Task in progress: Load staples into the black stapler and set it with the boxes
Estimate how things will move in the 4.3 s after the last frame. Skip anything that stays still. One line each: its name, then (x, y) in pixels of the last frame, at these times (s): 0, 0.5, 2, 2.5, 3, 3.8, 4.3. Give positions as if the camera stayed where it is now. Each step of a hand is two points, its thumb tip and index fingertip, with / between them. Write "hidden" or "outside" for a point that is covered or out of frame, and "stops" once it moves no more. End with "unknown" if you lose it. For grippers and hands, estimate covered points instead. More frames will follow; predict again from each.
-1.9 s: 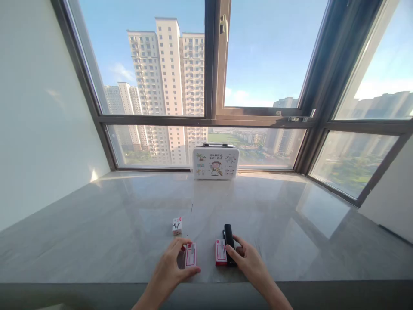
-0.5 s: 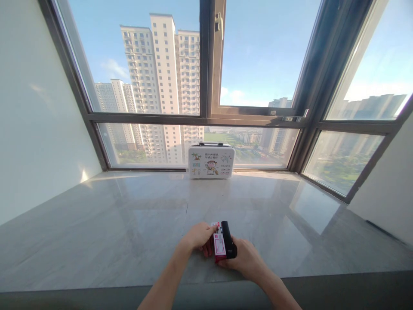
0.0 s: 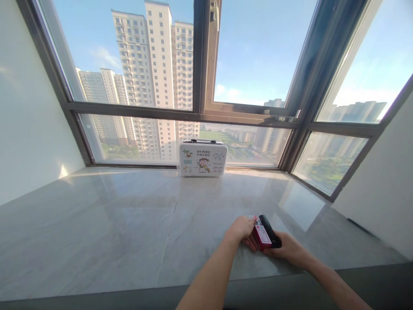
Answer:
left hand: (262, 217)/(261, 235) (186, 208)/(188, 216) unknown
right hand: (267, 251)/(264, 243) (281, 263)/(290, 273) unknown

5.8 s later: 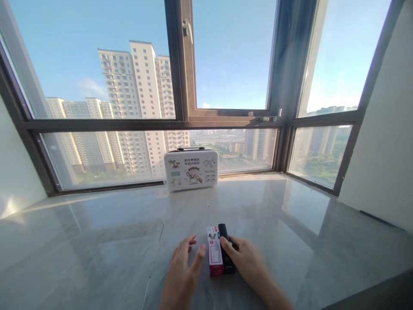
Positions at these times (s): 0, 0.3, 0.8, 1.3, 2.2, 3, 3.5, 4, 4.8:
black stapler: (226, 248) (215, 254) (216, 255) (217, 257) (205, 262) (214, 261) (214, 261) (217, 258) (213, 261)
red staple box with sliding tray: (216, 271) (207, 282) (184, 309) (184, 309) (184, 309) (184, 309) (184, 309) (184, 309) (199, 295)
pink and white staple box: (215, 253) (190, 258) (164, 250) (151, 284) (154, 266) stops
pink and white staple box: (216, 267) (188, 269) (164, 259) (163, 248) stops
small white box with black picture: (213, 233) (198, 237) stops
strip of silver staples: hidden hidden hidden hidden hidden hidden hidden (190, 269) (193, 297)
left hand: (200, 245)/(196, 236) (193, 263)/(187, 245) (168, 254)/(165, 249) (151, 290)/(150, 273) outside/(205, 273) outside/(188, 293) outside/(188, 283) outside/(188, 282) (181, 288)/outside
right hand: (223, 238)/(222, 244) (214, 242)/(218, 238) (216, 244)/(217, 243) (217, 246)/(218, 244) (208, 266)/(200, 249) (222, 271)/(225, 294) (224, 262)/(227, 273) (189, 266)/(190, 267) (227, 264)/(234, 287)

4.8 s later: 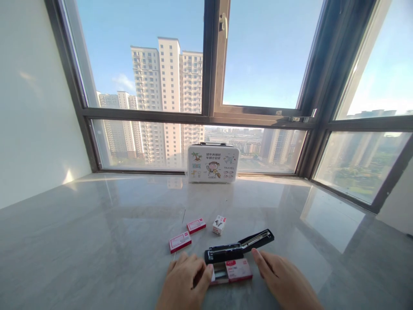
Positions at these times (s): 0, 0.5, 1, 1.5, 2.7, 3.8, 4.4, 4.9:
black stapler: (237, 248) (240, 246) (229, 245) (235, 245) (256, 253) (169, 251) stops
red staple box with sliding tray: (234, 270) (232, 270) (233, 272) (210, 265) (214, 244) hidden hidden (151, 262)
pink and white staple box: (196, 225) (196, 225) (196, 225) (196, 225) (207, 222) (153, 232) (150, 232) (150, 236)
small white box with black picture: (219, 225) (219, 225) (219, 225) (219, 225) (221, 224) (163, 233) (159, 234) (160, 235)
left hand: (210, 264)/(206, 283) (225, 272)/(222, 256) (225, 264)/(223, 255) (208, 278)/(207, 269) (222, 248)/(216, 219) (158, 249)/(166, 238) (154, 246)/(160, 242) (222, 262)/(222, 236)
right hand: (252, 253)/(257, 276) (269, 250)/(271, 244) (224, 235)/(229, 234) (228, 245)/(233, 241) (248, 234)/(254, 246) (169, 248)/(164, 253) (166, 247)/(164, 253) (231, 252)/(230, 232)

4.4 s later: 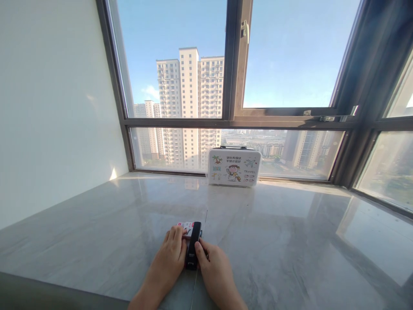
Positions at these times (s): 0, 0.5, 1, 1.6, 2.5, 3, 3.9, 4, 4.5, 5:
left hand: (184, 239)/(189, 236) (247, 263)/(246, 239) (245, 255)/(235, 231) stops
right hand: (196, 241)/(193, 246) (255, 255)/(253, 236) unknown

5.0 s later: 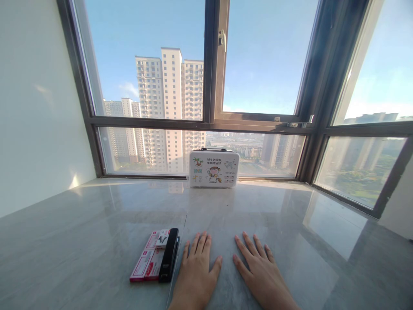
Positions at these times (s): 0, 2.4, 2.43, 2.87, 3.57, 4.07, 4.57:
black stapler: (169, 255) (223, 250) (222, 250) (226, 244) (235, 247) stops
red staple box with sliding tray: (154, 265) (154, 265) (154, 265) (154, 265) (195, 270) (225, 274) (230, 275)

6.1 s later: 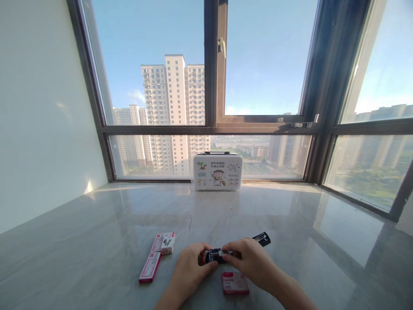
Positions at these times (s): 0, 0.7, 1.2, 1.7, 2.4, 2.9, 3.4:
black stapler: (234, 250) (230, 251) (228, 253) (233, 255) (239, 265) (227, 262) (227, 262)
red staple box with sliding tray: (235, 282) (235, 282) (235, 282) (235, 282) (217, 272) stops
pink and white staple box: (150, 267) (150, 267) (150, 267) (150, 267) (150, 267) (150, 267) (128, 269)
strip of silver staples: (225, 252) (216, 252) hidden hidden hidden hidden hidden
left hand: (216, 264)/(213, 254) (214, 263)/(212, 254) (214, 264)/(213, 256) (208, 263)/(214, 246) (208, 292)/(214, 256) (190, 262)/(193, 248) (130, 275)/(131, 258)
right hand: (225, 257)/(223, 256) (224, 261)/(224, 256) (241, 244)/(237, 239) (233, 255)/(238, 249) (238, 258)/(232, 261) (234, 250)/(233, 245) (236, 249)/(231, 248)

